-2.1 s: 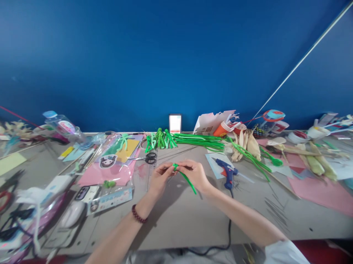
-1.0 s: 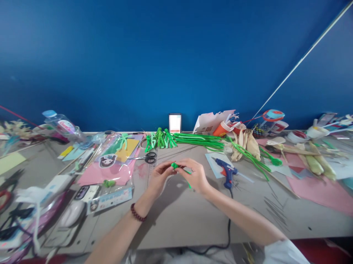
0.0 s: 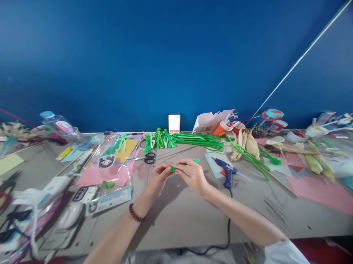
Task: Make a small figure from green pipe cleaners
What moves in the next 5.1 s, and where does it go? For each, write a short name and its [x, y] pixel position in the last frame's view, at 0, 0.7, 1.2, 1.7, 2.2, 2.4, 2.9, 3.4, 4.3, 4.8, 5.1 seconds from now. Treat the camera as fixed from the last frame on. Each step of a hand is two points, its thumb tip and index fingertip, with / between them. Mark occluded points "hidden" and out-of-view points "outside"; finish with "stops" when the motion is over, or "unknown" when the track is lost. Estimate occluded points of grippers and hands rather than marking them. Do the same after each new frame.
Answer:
green pipe cleaner figure: [175, 169] [178, 170] [177, 176] [175, 180] [170, 178] [172, 182] [174, 180] stops
left hand: [171, 168]/[170, 167] [173, 170]/[172, 163] [173, 169]/[176, 168] [174, 169]/[175, 168] [173, 168]/[172, 170] [178, 172]/[176, 174] [177, 171]/[178, 172] [175, 169]/[177, 171] stops
right hand: [178, 170]/[171, 166] [177, 169]/[176, 164] [173, 172]/[176, 173] [172, 173]/[176, 177] [178, 165]/[176, 164] [177, 167]/[174, 163] [178, 164]/[176, 164] [180, 161]/[176, 158] [181, 161]/[176, 158] [178, 166]/[175, 160] [177, 167]/[173, 161]

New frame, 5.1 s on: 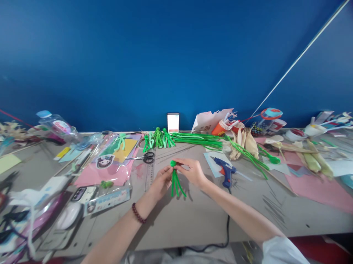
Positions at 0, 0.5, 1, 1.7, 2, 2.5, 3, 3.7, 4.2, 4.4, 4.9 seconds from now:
green pipe cleaner figure: [175, 177] [175, 179] [176, 176] [177, 175] [175, 175] [174, 174] [172, 175] [176, 165] stops
right hand: [176, 167]/[172, 161] [175, 167]/[171, 163] [173, 170]/[173, 159] [173, 170]/[173, 172] [171, 173]/[170, 174] [171, 171]/[172, 172] [175, 166]/[173, 163] [176, 167]/[174, 164] [176, 166]/[175, 165] [175, 167]/[175, 166] [176, 166]/[172, 161]

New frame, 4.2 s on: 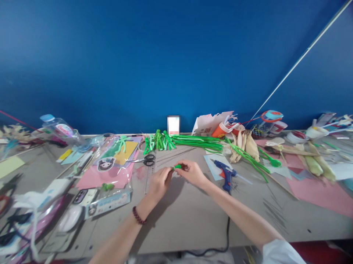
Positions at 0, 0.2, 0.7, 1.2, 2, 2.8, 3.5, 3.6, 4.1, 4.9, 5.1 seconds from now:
right hand: [176, 170]/[175, 168] [175, 170]/[175, 169] [176, 170]/[173, 164] [176, 171]/[172, 164] [181, 170]/[175, 165] [180, 175]/[175, 169] [179, 174]/[173, 164] [180, 172]/[175, 161] [182, 137]/[173, 130] [179, 173]/[173, 161] [179, 171]/[173, 165]

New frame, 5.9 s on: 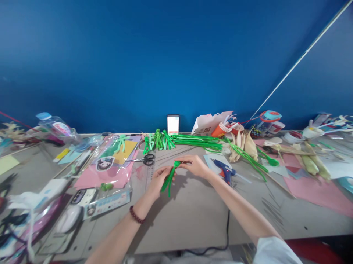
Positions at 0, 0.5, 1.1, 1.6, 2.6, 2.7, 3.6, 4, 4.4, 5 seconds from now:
green pipe cleaner figure: [172, 175] [173, 180] [177, 174] [185, 190] stops
left hand: [172, 168]/[175, 170] [176, 172]/[176, 174] [168, 166]/[169, 166] [169, 167]/[170, 167] [182, 164]/[180, 165] [182, 164]/[180, 165] [173, 165]/[175, 168] [173, 170]/[174, 170] [170, 168]/[170, 169] [173, 170]/[177, 168]
right hand: [179, 166]/[174, 161] [178, 166]/[172, 162] [183, 162]/[177, 158] [187, 173]/[183, 170] [187, 162]/[184, 165] [187, 162]/[183, 165] [196, 156]/[194, 160] [192, 158]/[194, 162] [191, 161]/[191, 163] [190, 163]/[185, 156]

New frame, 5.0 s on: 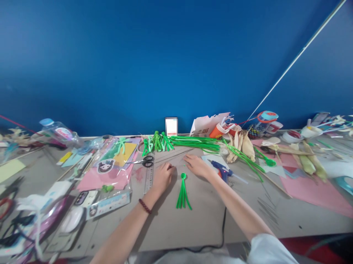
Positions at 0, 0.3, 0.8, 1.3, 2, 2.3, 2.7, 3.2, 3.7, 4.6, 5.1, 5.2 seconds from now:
green pipe cleaner figure: [183, 191] [183, 191] [183, 191] [183, 191] [183, 191] [183, 191] [183, 191] [183, 191] [183, 191] [183, 188] [170, 176] [169, 176]
left hand: [171, 171]/[176, 169] [167, 171]/[171, 169] [167, 168]/[168, 169] [172, 182]/[171, 186] [149, 190]/[152, 188] [149, 191]/[153, 190] [149, 184]/[151, 184] [169, 163]/[170, 159] [164, 163]/[165, 165] [185, 185]/[183, 182] [173, 167]/[175, 170] [172, 167]/[174, 168]
right hand: [188, 164]/[183, 158] [188, 164]/[183, 159] [187, 164]/[181, 157] [186, 164]/[180, 158] [181, 168]/[174, 164] [179, 169]/[174, 167] [176, 167]/[173, 164] [172, 165]/[169, 165] [174, 162]/[172, 164] [195, 156]/[189, 153] [182, 164]/[179, 165] [180, 165]/[177, 166]

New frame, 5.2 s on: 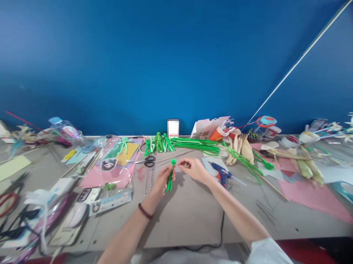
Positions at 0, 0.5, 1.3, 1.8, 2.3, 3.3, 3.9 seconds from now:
left hand: [174, 167]/[175, 168] [172, 167]/[172, 167] [171, 167]/[171, 168] [171, 167]/[171, 169] [167, 165]/[166, 168] stops
right hand: [182, 166]/[179, 166] [181, 167]/[179, 167] [181, 168]/[178, 169] [180, 169]/[177, 169] [185, 164]/[183, 164] [184, 163]/[181, 164] [149, 159]/[149, 159]

